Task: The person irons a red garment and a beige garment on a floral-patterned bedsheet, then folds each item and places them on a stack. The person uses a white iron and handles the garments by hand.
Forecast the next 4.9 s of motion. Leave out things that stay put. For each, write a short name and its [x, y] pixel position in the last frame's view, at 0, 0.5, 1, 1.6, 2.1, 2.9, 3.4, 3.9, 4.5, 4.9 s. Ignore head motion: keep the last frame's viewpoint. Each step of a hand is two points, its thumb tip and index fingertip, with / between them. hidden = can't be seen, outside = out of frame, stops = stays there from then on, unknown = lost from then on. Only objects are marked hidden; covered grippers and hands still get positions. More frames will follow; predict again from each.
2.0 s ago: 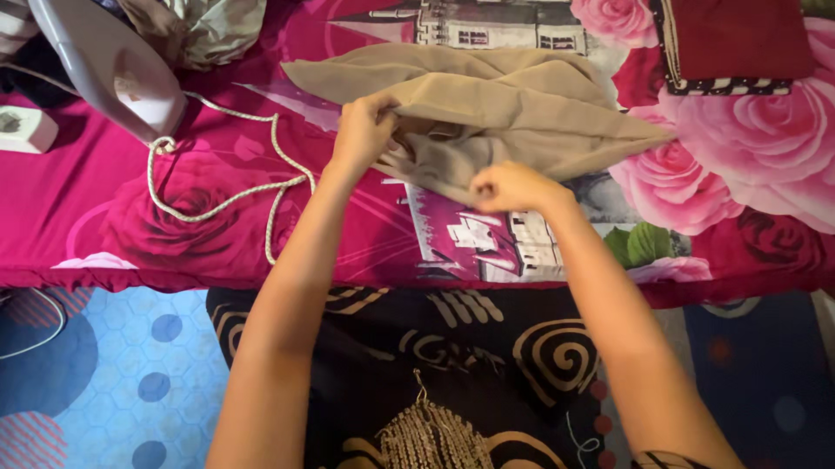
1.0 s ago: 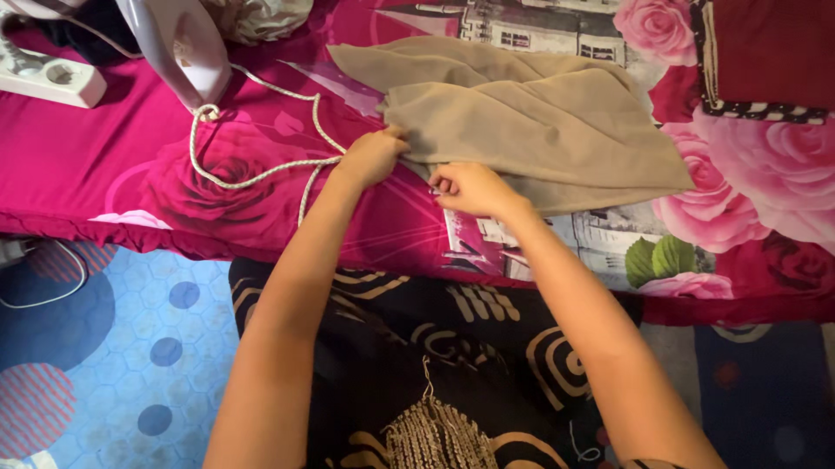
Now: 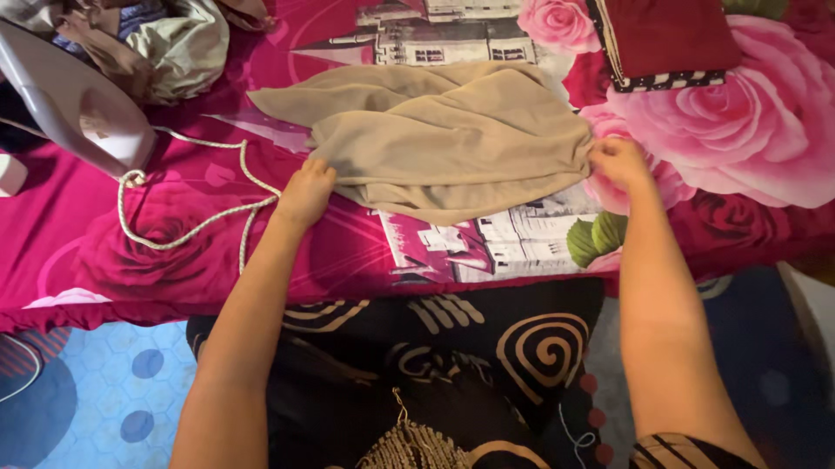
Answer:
beige garment: [444, 137] [445, 109] [451, 123] [450, 126] [469, 124] [465, 79] [478, 124] outside outside outside
left hand: [324, 181]/[327, 176] [248, 74]/[256, 70] [221, 64]/[230, 49] [271, 111]/[276, 99] [291, 141]/[322, 117] [171, 33]/[180, 28] [211, 98]/[229, 94] outside outside outside
right hand: [589, 153]/[588, 144] [627, 91]/[637, 85] [690, 65]/[672, 67] [673, 53]/[671, 54] [703, 56]/[691, 68] [755, 37]/[749, 48] [739, 85]/[732, 75] outside outside outside

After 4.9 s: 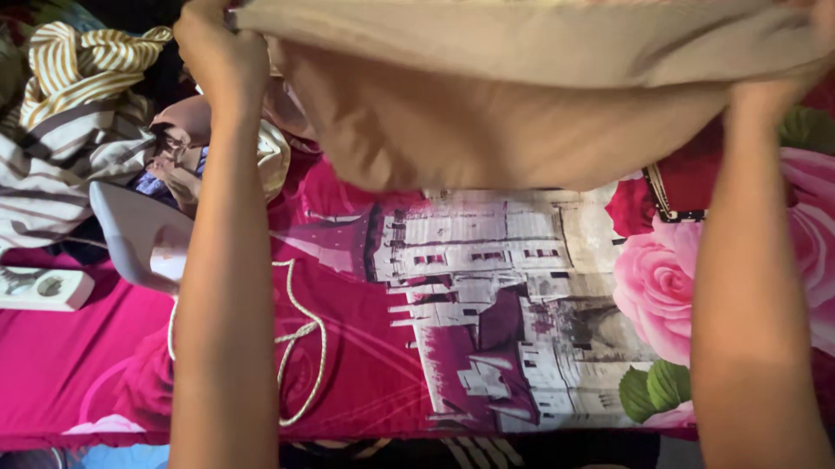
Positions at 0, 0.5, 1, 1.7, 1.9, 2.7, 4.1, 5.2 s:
beige garment: [502, 91] [515, 93] [480, 74] [472, 152] [469, 179] [472, 203] [467, 206] [471, 228]
left hand: [238, 37]/[240, 8] [283, 53]/[290, 44] [323, 37]/[327, 31] [319, 205]/[326, 183] [326, 259]/[338, 244] [331, 309]/[337, 292] [436, 246]/[427, 220] [349, 147]/[338, 139]
right hand: [760, 24]/[755, 11] [754, 11]/outside outside [646, 205]/[636, 186] [632, 247]/[625, 224] [666, 256]/[649, 253] [493, 248]/[497, 221] [572, 149]/[578, 135]

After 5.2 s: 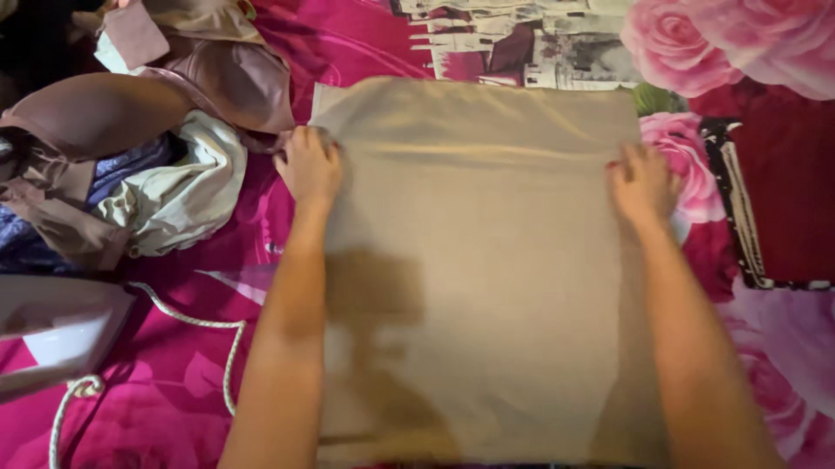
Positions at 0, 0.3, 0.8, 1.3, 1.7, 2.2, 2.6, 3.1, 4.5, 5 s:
beige garment: [480, 254] [480, 250] [464, 251] [467, 251] [489, 289] [508, 350] [503, 408] outside stops
white corded iron: [55, 332] [55, 332] [55, 332] [55, 332] [55, 332] [55, 332] [55, 332] [55, 332] [403, 382] [298, 387]
left hand: [333, 142]/[318, 129] [339, 113]/[317, 117] [315, 105]/[293, 88] [432, 162]/[422, 133] [404, 197]/[393, 167] [343, 320]/[329, 286] [454, 371]/[435, 327] [254, 381]/[226, 349] [456, 372]/[430, 330] [365, 356]/[322, 349]
right hand: [616, 168]/[625, 150] [621, 129]/[639, 138] [626, 120]/[633, 124] [506, 169]/[515, 136] [583, 210]/[600, 188] [615, 325]/[630, 288] [513, 355]/[528, 311] [637, 362]/[655, 333] [639, 365]/[648, 345] [634, 367]/[643, 345]

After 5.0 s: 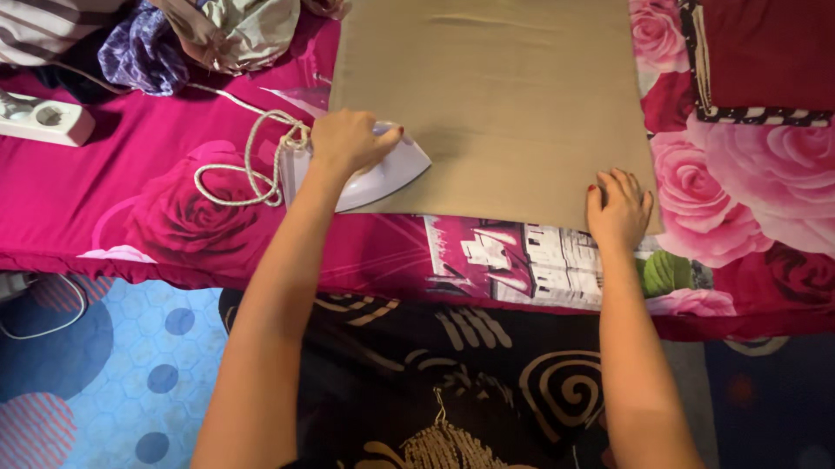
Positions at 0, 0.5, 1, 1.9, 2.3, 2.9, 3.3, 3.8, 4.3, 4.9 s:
white corded iron: [355, 167] [361, 170] [399, 171] [414, 182] [443, 177] [358, 175] [391, 172] [363, 161] [345, 151] [369, 146]
left hand: [406, 131]/[375, 136] [409, 134]/[377, 138] [450, 143]/[417, 145] [464, 163]/[430, 158] [498, 162]/[460, 158] [409, 135]/[373, 146] [442, 136]/[406, 141] [411, 120]/[380, 128] [387, 100]/[357, 111] [383, 128]/[374, 117]
right hand: [593, 189]/[602, 175] [596, 187]/[602, 174] [597, 186]/[604, 174] [612, 191]/[619, 169] [616, 191]/[621, 170] [621, 191]/[624, 170] [623, 192]/[626, 172] [623, 191]/[625, 171] [621, 193]/[625, 173] [613, 171]/[619, 154]

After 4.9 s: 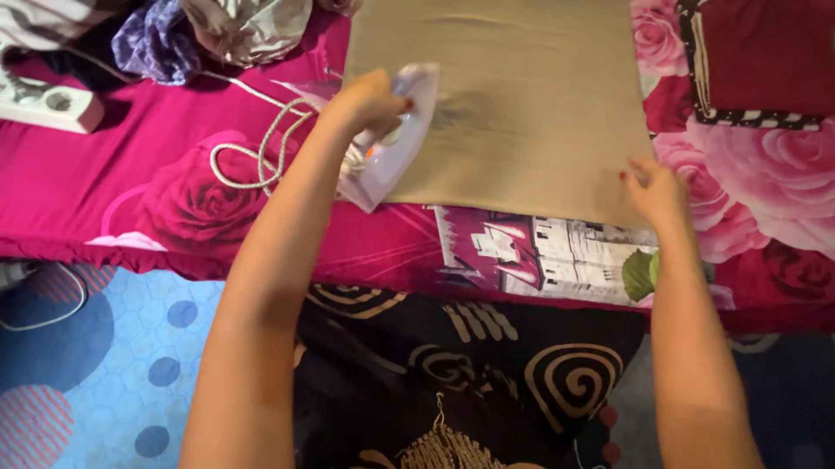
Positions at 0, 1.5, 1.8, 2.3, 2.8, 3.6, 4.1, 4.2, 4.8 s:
white corded iron: [389, 133] [572, 174] [510, 164] [533, 179] [584, 186] [620, 181] [640, 178] [643, 188] [649, 175]
left hand: [404, 116]/[395, 105] [355, 193]/[358, 176] [403, 131]/[404, 110] [390, 141]/[380, 121] stops
right hand: [621, 173]/[626, 158] [552, 149]/[580, 132] [492, 143]/[522, 129] [507, 153]/[536, 144] [563, 151]/[598, 149] [613, 146]/[644, 149] [638, 145]/[671, 150] [640, 153]/[676, 158] [645, 142]/[680, 146]

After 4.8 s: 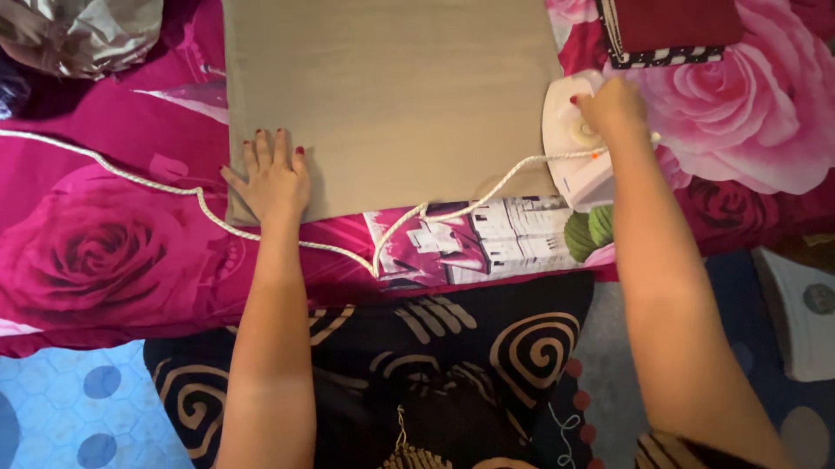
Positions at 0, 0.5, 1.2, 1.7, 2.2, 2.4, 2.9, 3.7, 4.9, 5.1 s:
white corded iron: [581, 137] [582, 135] [571, 124] [566, 155] [538, 163] [511, 136] [482, 140] [427, 184] [414, 192] [423, 189]
left hand: [297, 153]/[280, 130] [297, 152]/[280, 130] [299, 152]/[280, 129] [300, 153]/[279, 130] [299, 152]/[279, 129] [298, 153]/[278, 131] [298, 154]/[277, 132] [288, 157]/[276, 132] [279, 154]/[267, 137] [277, 154]/[267, 137]
right hand: [572, 103]/[606, 101] [573, 100]/[604, 103] [564, 88]/[598, 87] [548, 125]/[581, 113] [515, 146]/[541, 125] [488, 118]/[520, 99] [457, 129]/[476, 105] [402, 189]/[411, 164] [391, 198]/[404, 171] [407, 194]/[415, 168]

